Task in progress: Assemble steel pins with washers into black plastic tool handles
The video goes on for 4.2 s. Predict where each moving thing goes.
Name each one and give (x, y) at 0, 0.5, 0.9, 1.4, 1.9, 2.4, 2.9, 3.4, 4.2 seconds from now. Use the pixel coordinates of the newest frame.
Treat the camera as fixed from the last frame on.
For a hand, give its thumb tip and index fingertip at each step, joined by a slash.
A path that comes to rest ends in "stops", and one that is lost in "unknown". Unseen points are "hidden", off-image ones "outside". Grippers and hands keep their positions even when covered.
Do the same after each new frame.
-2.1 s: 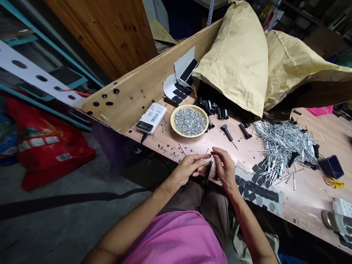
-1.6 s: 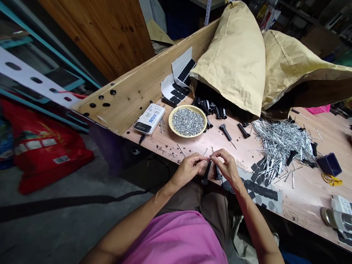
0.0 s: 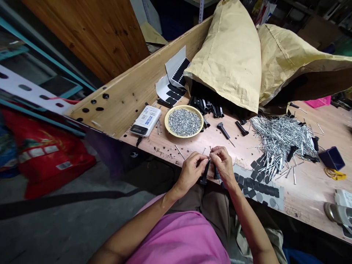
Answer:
black plastic handle with steel pin: (224, 131) (224, 131) (224, 131) (224, 132) (206, 145) (180, 163) (183, 166) (195, 162) (200, 169)
left hand: (208, 159)/(208, 161) (209, 154)/(211, 155) (207, 153)/(208, 154) (194, 154)/(197, 151) (216, 166)/(223, 157) (188, 158)/(189, 156) (190, 162)/(193, 159) (197, 163)/(201, 158) (201, 167)/(206, 162)
right hand: (211, 153)/(210, 156) (221, 148)/(221, 147) (227, 149)/(229, 148) (230, 142)/(229, 143) (222, 162)/(220, 163) (198, 155)/(195, 157) (196, 152)/(196, 148) (201, 155)/(207, 153) (207, 161)/(213, 161)

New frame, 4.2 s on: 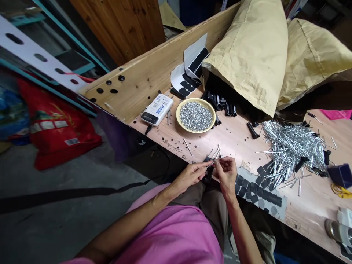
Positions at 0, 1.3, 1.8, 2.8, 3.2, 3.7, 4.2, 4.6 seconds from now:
black plastic handle with steel pin: (208, 169) (219, 168) (222, 169) (230, 173) (202, 150) (184, 144) (184, 149) (195, 154)
left hand: (210, 167)/(213, 162) (223, 167)/(223, 159) (227, 168)/(226, 161) (235, 173)/(235, 169) (213, 149)/(211, 145) (192, 142)/(192, 138) (191, 147)/(194, 143) (201, 153)/(204, 148)
right hand: (215, 161)/(221, 161) (228, 161)/(232, 160) (231, 164)/(230, 159) (237, 165)/(232, 164) (235, 153)/(231, 151) (210, 153)/(208, 154) (205, 147)/(200, 148) (211, 143)/(215, 144)

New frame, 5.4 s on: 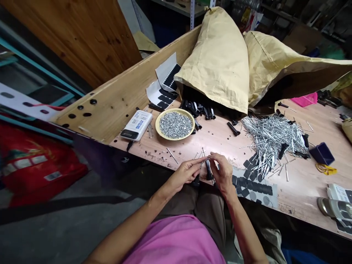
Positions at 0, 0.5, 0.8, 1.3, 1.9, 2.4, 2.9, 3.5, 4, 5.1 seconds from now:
black plastic handle with steel pin: (199, 166) (203, 169) (209, 166) (215, 169) (220, 168) (221, 168) (223, 166) (223, 166) (224, 166) (237, 202)
left hand: (205, 164)/(208, 158) (210, 167)/(212, 161) (217, 165)/(218, 158) (226, 168)/(232, 162) (228, 166)/(230, 162) (231, 165)/(233, 161) (232, 163)/(236, 160) (233, 162)/(234, 164) (232, 162)/(234, 164) (226, 203)/(228, 200)
right hand: (211, 161)/(207, 160) (216, 162)/(210, 159) (223, 162)/(216, 157) (234, 161)/(228, 157) (235, 160)/(228, 162) (237, 160)/(231, 158) (240, 157)/(234, 149) (237, 155)/(234, 157) (236, 154)/(232, 156) (238, 200)/(235, 201)

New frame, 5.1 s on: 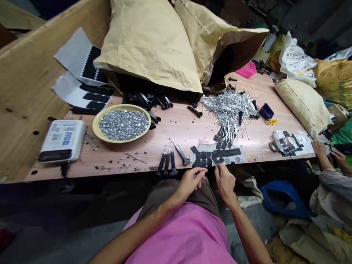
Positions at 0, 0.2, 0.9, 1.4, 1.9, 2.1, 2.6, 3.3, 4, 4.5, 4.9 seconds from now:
black plastic handle with steel pin: (217, 168) (217, 167) (201, 173) (210, 170) (245, 180) hidden hidden hidden hidden hidden hidden
black plastic handle with steel pin: (182, 155) (182, 155) (182, 155) (182, 155) (182, 155) (182, 155) (180, 151) (202, 162) (213, 171) (214, 171) (204, 173)
left hand: (206, 172)/(208, 170) (205, 182)/(206, 183) (182, 157)/(184, 156) (166, 145)/(168, 146) (166, 151)/(165, 151) (163, 151)/(164, 150) (162, 149)/(165, 148) (170, 151)/(172, 151) (199, 168)/(202, 172) (195, 165)/(198, 168) (190, 160)/(194, 162)
right hand: (217, 166)/(215, 168) (217, 168)/(216, 170) (206, 173)/(204, 175) (215, 170)/(212, 173) (241, 175)/(242, 174) (206, 157)/(203, 156) (183, 148)/(183, 148) (202, 163)/(201, 160) (213, 172)/(210, 175) (214, 172)/(210, 177) (208, 172)/(204, 178)

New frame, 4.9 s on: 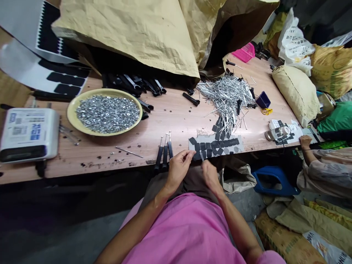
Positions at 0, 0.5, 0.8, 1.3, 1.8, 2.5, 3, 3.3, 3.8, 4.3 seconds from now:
black plastic handle with steel pin: (204, 164) (204, 162) (205, 163) (229, 182) hidden hidden hidden hidden hidden hidden
black plastic handle with steel pin: (171, 150) (171, 150) (171, 150) (171, 150) (171, 150) (201, 150) (209, 162) (201, 166) (202, 175) (225, 179)
black plastic handle with steel pin: (165, 155) (165, 155) (165, 155) (165, 155) (165, 155) (167, 147) (187, 149) (186, 153) (184, 150) (188, 158)
left hand: (192, 152)/(195, 154) (187, 147)/(191, 148) (177, 144)/(180, 145) (161, 142)/(162, 143) (171, 155)/(166, 150) (167, 141)/(167, 142) (179, 135)/(178, 139) (186, 145)/(182, 148) (186, 143)/(182, 147) (191, 145)/(187, 150)
right hand: (208, 162)/(204, 168) (206, 162)/(203, 169) (204, 163)/(201, 170) (232, 165)/(226, 170) (186, 149)/(185, 147) (201, 152)/(198, 148) (209, 161)/(206, 164) (203, 163)/(202, 167) (200, 161)/(199, 167) (221, 164)/(217, 168)

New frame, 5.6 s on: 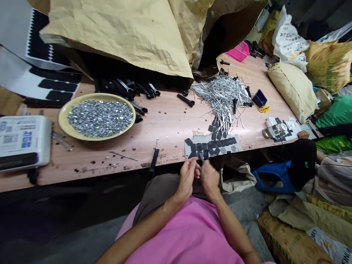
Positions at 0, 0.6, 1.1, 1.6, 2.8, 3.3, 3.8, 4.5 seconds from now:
black plastic handle with steel pin: (197, 169) (206, 166) (207, 165) (220, 167) hidden hidden hidden hidden
black plastic handle with steel pin: (154, 161) (155, 153) (158, 155) (159, 154) (203, 168) (209, 165) (211, 164) (232, 178)
left hand: (198, 159)/(197, 160) (160, 147)/(158, 144) (163, 152)/(156, 149) (161, 150)/(161, 149) (207, 160)/(206, 163) unknown
right hand: (206, 165)/(204, 167) (206, 163)/(203, 167) (208, 162)/(204, 166) (218, 165)/(214, 170) (207, 167)/(204, 165) (208, 164)/(205, 167) (205, 164)/(200, 168) (230, 171)/(225, 175)

